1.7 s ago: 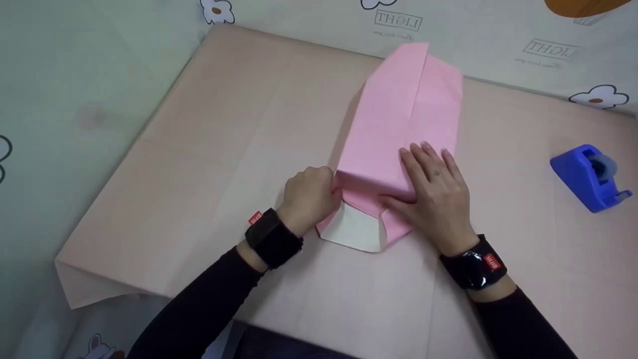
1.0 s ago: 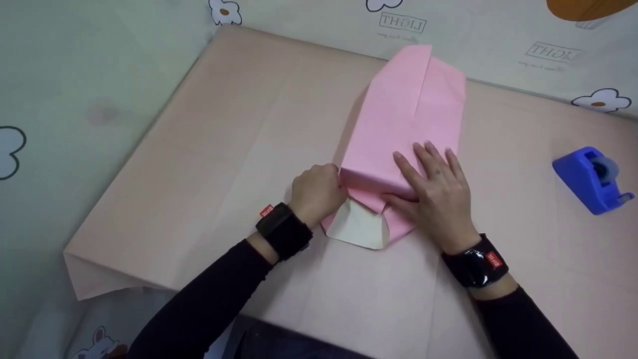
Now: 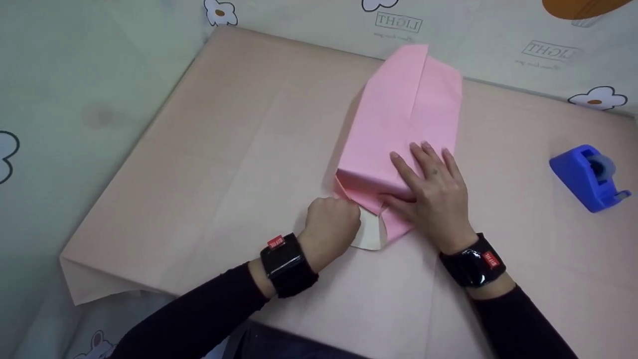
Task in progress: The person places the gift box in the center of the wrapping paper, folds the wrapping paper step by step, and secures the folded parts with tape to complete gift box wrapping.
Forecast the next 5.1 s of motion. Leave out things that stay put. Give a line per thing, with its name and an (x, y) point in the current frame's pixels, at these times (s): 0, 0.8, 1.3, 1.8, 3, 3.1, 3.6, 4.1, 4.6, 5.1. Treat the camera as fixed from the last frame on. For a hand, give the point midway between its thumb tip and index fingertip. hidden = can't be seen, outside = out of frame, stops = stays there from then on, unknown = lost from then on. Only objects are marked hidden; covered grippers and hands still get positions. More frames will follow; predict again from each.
left hand: (340, 222) (365, 210) (360, 191) (395, 178) (396, 177) (396, 178) (397, 179) (398, 172) (394, 167) (397, 174)
right hand: (383, 179) (383, 179) (382, 178) (385, 178) (388, 185) (389, 184) (386, 182) (389, 185) (385, 243) (378, 242)

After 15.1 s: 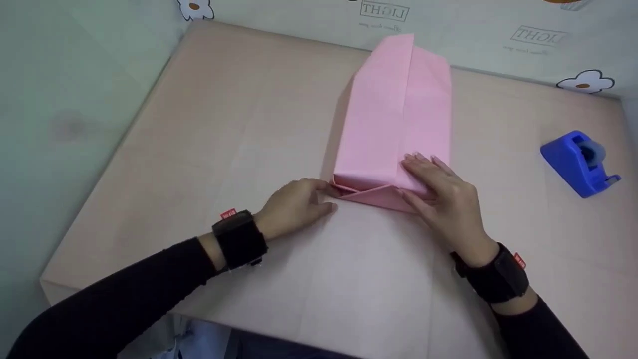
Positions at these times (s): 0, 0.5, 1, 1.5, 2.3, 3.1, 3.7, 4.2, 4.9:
left hand: (334, 204) (354, 177) (365, 168) (371, 173) (387, 171) (386, 171) (387, 173) (388, 173) (395, 175)
right hand: (398, 179) (397, 180) (394, 187) (396, 182) (421, 185) (421, 182) (419, 184) (405, 174) (405, 172)

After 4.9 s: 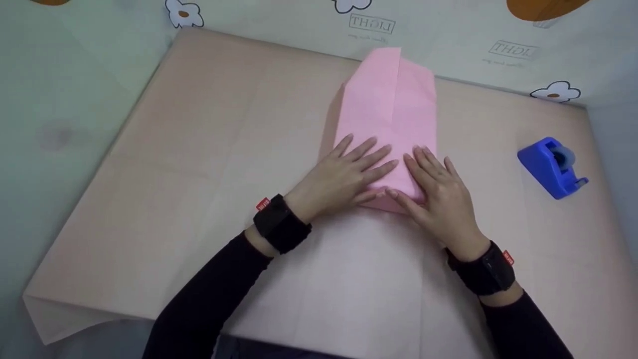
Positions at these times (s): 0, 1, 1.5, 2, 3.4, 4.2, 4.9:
right hand: (395, 177) (391, 177) (394, 171) (390, 175) (385, 201) (384, 191) (392, 170)

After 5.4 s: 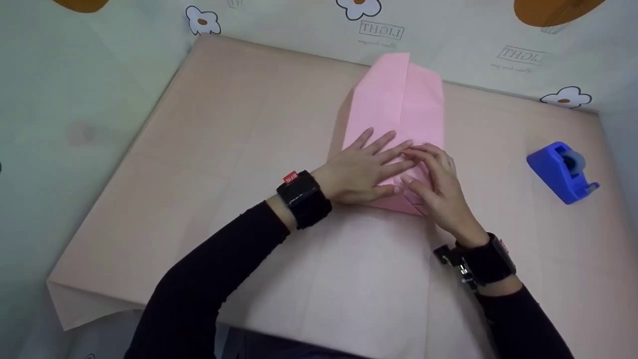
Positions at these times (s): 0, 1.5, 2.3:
left hand: (405, 177) (329, 207) (336, 211)

